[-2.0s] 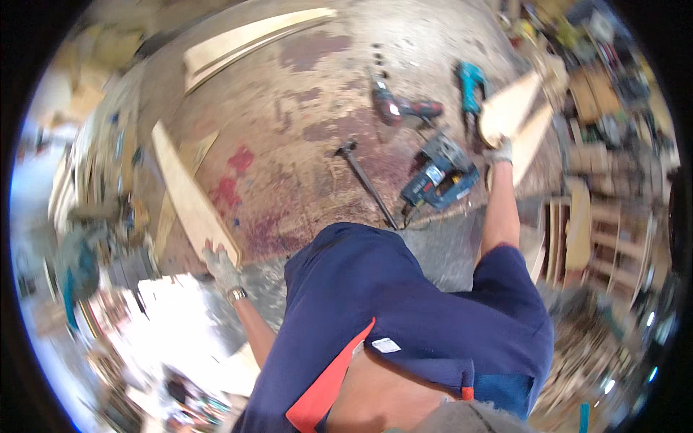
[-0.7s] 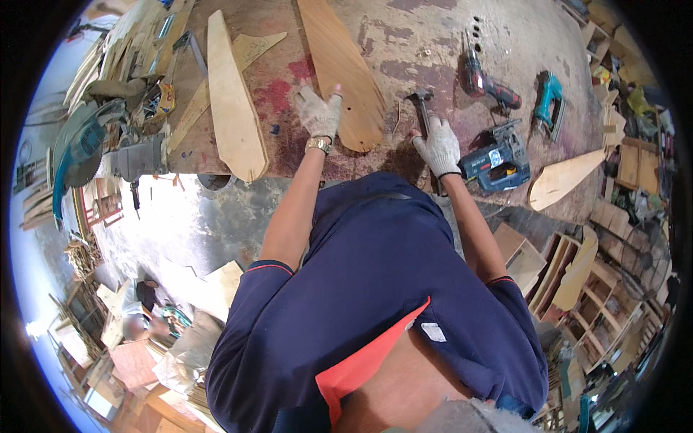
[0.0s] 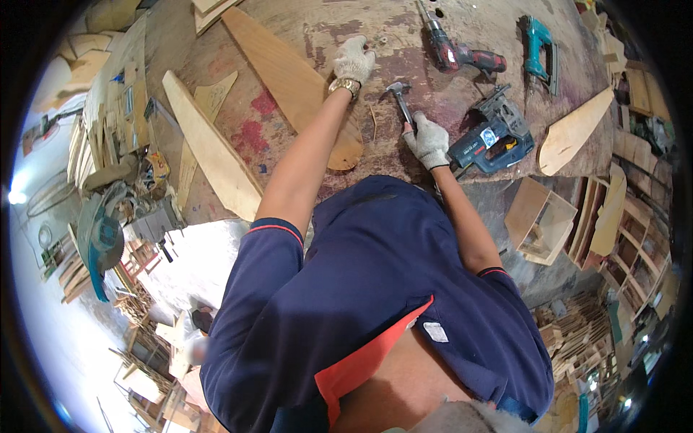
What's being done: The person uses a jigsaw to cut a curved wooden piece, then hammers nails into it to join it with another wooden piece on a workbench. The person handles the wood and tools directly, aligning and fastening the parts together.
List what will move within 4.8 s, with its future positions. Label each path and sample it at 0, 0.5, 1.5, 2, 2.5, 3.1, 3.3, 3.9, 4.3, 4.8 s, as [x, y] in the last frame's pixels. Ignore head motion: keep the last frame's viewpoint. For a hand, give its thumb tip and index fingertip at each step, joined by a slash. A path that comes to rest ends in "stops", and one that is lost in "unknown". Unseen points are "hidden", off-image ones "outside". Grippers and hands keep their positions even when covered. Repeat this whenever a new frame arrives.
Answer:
tapered plywood piece with a brown face: [290, 87] [290, 87] [308, 90] [314, 88] [313, 87] [313, 85] [315, 89] [298, 84] stops
claw hammer: [412, 122] [411, 123] [398, 127] [406, 102] [424, 113] [357, 137] [370, 119] [406, 112] [410, 104] [405, 97]
left hand: [374, 49]/[366, 43] [352, 62]/[345, 65] [324, 118]/[316, 116] [296, 107]/[274, 103] unknown
right hand: [406, 123]/[416, 123] [406, 124]/[417, 123] [398, 144]/[405, 144] [356, 153]/[358, 143] [367, 151]/[365, 145] [363, 152]/[371, 142] [367, 148]/[369, 136] [406, 119]/[408, 125] [412, 116]/[409, 122] [404, 110]/[400, 119]

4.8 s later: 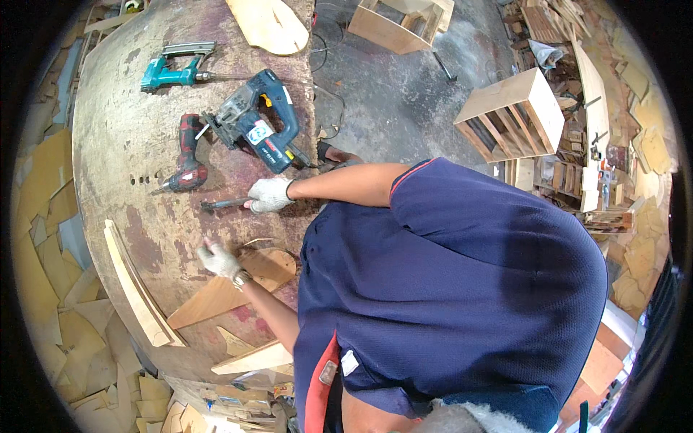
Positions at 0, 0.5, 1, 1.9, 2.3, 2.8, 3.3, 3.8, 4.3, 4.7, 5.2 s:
tapered plywood piece with a brown face: [230, 290] [230, 290] [229, 287] [228, 284] [228, 284] [233, 280] [228, 263] stops
claw hammer: [236, 202] [240, 198] [240, 195] [241, 196] [241, 197] [273, 230] [284, 245] [271, 278] [248, 247] [266, 262] [279, 243]
left hand: [209, 236]/[211, 239] [299, 255]/[301, 256] [278, 263]/[277, 264] [289, 254]/[282, 253] [295, 249]/[280, 250] [300, 248]/[279, 253] [246, 254]/[232, 270] stops
right hand: [245, 208]/[259, 203] [248, 198]/[263, 191] [245, 192]/[263, 185] [245, 195]/[267, 186] [245, 195]/[266, 186] [290, 218]/[289, 207] [301, 229]/[302, 218] [291, 256]/[284, 246] [292, 236]/[281, 228] [292, 242]/[291, 225] [295, 231]/[292, 220]

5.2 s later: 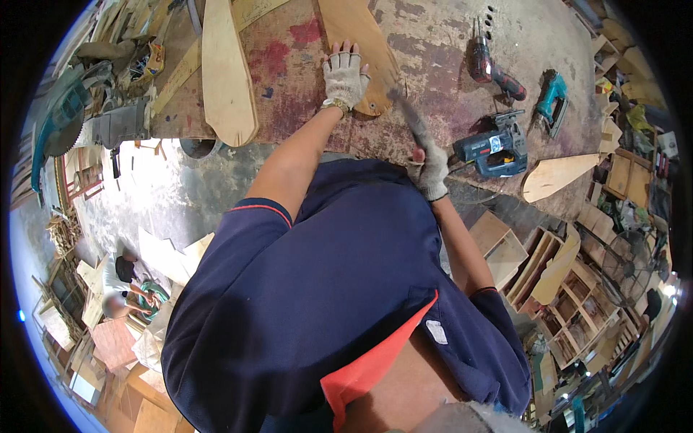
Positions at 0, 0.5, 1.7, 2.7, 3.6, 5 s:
tapered plywood piece with a brown face: [355, 38] [356, 38] [357, 41] [353, 30] [225, 60] [216, 66]
claw hammer: [415, 126] [440, 102] [430, 109] stops
left hand: [365, 66]/[356, 44] [364, 67]/[348, 42] [360, 115]/[362, 100] [349, 71]/[342, 75] [208, 90]/[214, 107] [193, 115]/[186, 125]
right hand: [414, 144]/[413, 140] [439, 111]/[439, 120] [430, 118]/[423, 131] [394, 76]/[393, 82] [384, 97]/[376, 103] [471, 110]/[471, 111]

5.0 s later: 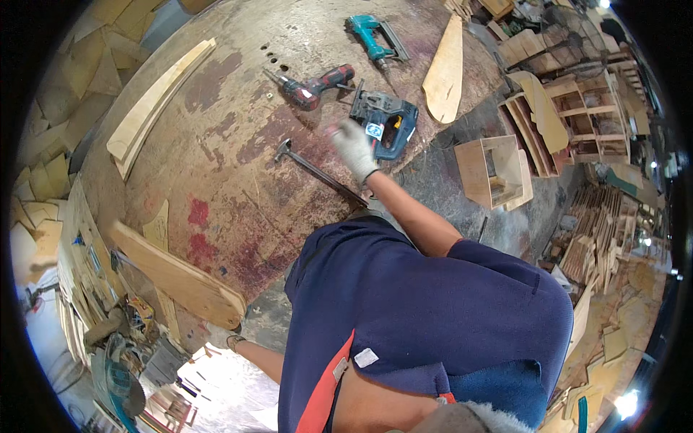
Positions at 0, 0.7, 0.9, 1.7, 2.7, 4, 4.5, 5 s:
tapered plywood piece with a pale cracked face: [445, 74] [449, 67] [449, 62] [450, 68] [428, 43] [185, 293] [193, 241] [218, 207]
left hand: [201, 320]/[205, 329] [201, 287]/[198, 301] [220, 271]/[212, 282] [244, 243]/[231, 246] [257, 272]/[249, 270] [205, 305]/[221, 310] [218, 257]/[229, 268] [240, 240]/[237, 245]
right hand: [333, 132]/[335, 131] [439, 95]/[441, 106] [424, 90]/[433, 97] [437, 91]/[455, 99] [420, 73]/[414, 77] [260, 228]/[262, 220] [267, 192]/[284, 190] [288, 192]/[297, 187]

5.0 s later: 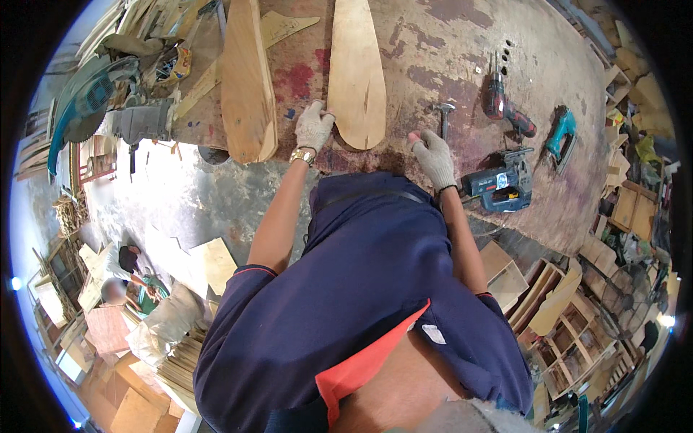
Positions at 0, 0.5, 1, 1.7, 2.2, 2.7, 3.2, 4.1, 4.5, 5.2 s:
tapered plywood piece with a pale cracked face: [356, 74] [383, 75] [381, 65] stops
left hand: [331, 112]/[320, 111] [368, 118]/[366, 111] [393, 103]/[394, 95] [392, 102]/[391, 96] [393, 105]/[390, 98] [394, 100]/[392, 95] [387, 106]/[392, 99] [392, 107]/[384, 104] [388, 132]/[377, 128] [396, 107]/[386, 104]

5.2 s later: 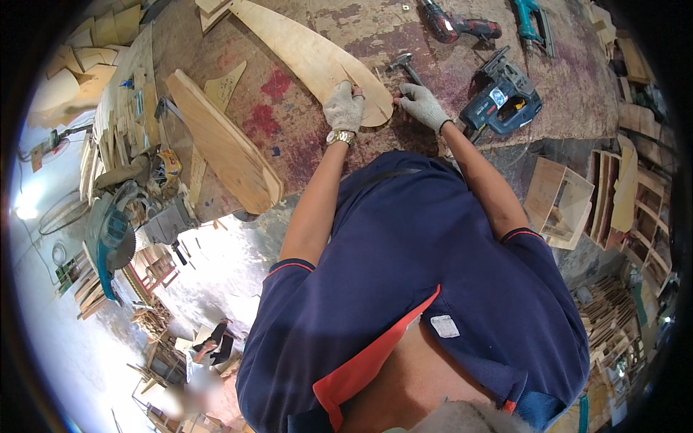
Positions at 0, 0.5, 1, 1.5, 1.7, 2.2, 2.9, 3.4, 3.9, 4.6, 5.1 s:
tapered plywood piece with a pale cracked face: [316, 62] [316, 63] [315, 62] [315, 63] [314, 62] [323, 66] [332, 69] [331, 68] [331, 68] [332, 67] [327, 62]
claw hammer: [416, 77] [416, 77] [416, 77] [416, 77] [416, 77] [416, 77] [416, 77] [412, 94] [419, 93] [405, 87] [405, 87]
left hand: [361, 89]/[351, 92] [357, 87]/[344, 98] [350, 90]/[342, 95] [354, 87]/[343, 91] [362, 88]/[344, 96] [355, 101]/[348, 98] [377, 108]/[377, 108] [352, 79]/[348, 80] [357, 84]/[352, 85] [332, 71]/[332, 73] [334, 68]/[336, 69]
right hand: [396, 100]/[399, 103] [397, 101]/[397, 102] [396, 99]/[398, 102] [396, 100]/[398, 103] [391, 86]/[392, 87] [375, 24]/[380, 18] [388, 103]/[387, 111] [413, 96]/[421, 84] [418, 97]/[428, 80] [395, 92]/[396, 80] [358, 76]/[365, 75]

